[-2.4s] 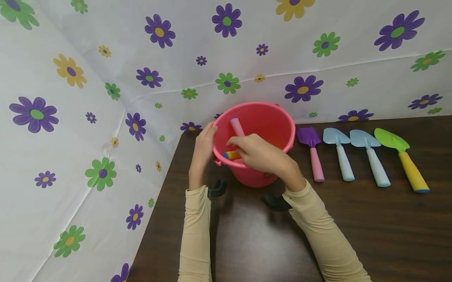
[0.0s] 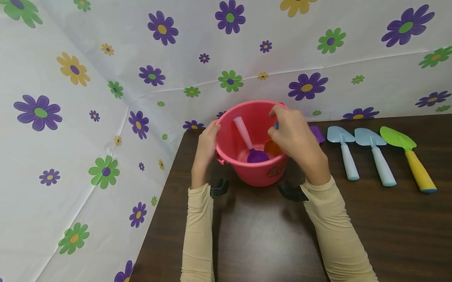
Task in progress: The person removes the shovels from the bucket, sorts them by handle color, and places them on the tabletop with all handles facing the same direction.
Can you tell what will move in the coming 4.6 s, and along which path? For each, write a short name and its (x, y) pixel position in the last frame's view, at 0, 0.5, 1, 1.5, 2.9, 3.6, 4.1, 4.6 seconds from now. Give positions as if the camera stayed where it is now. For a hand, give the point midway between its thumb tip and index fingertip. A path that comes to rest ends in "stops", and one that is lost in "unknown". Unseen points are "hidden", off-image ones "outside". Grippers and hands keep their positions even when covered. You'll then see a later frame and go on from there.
yellow shovel with yellow handle: (272, 144) (271, 145) (269, 146) (277, 138) (307, 122) (318, 128) (320, 131) (341, 114)
right hand: (271, 126) (274, 132) (272, 138) (279, 129) (328, 116) (347, 124) (352, 124) (382, 105)

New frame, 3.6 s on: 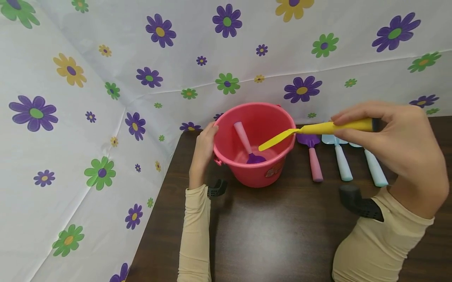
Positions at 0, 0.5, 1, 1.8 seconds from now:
yellow shovel with yellow handle: (312, 129) (315, 132) (335, 116) (385, 112)
right hand: (340, 126) (345, 125) (373, 107) (432, 102)

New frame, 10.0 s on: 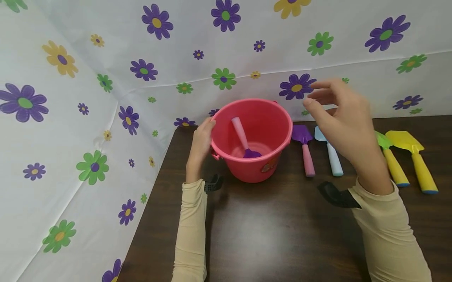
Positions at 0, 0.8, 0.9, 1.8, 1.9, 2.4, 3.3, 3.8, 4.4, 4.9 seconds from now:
purple shovel with pink handle: (244, 142) (244, 142) (244, 142) (245, 142) (245, 142) (245, 142) (250, 141) (255, 143) (263, 140) (270, 126)
right hand: (310, 92) (247, 112) (242, 114) (232, 121) (231, 122) (230, 127) (241, 122) (249, 135) (261, 136) (281, 115)

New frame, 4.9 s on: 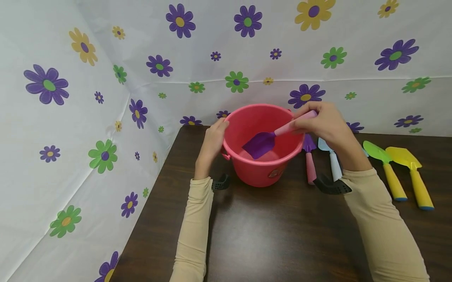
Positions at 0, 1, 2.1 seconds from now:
purple shovel with pink handle: (279, 132) (316, 128) (396, 115)
right hand: (293, 121) (341, 121) (436, 106)

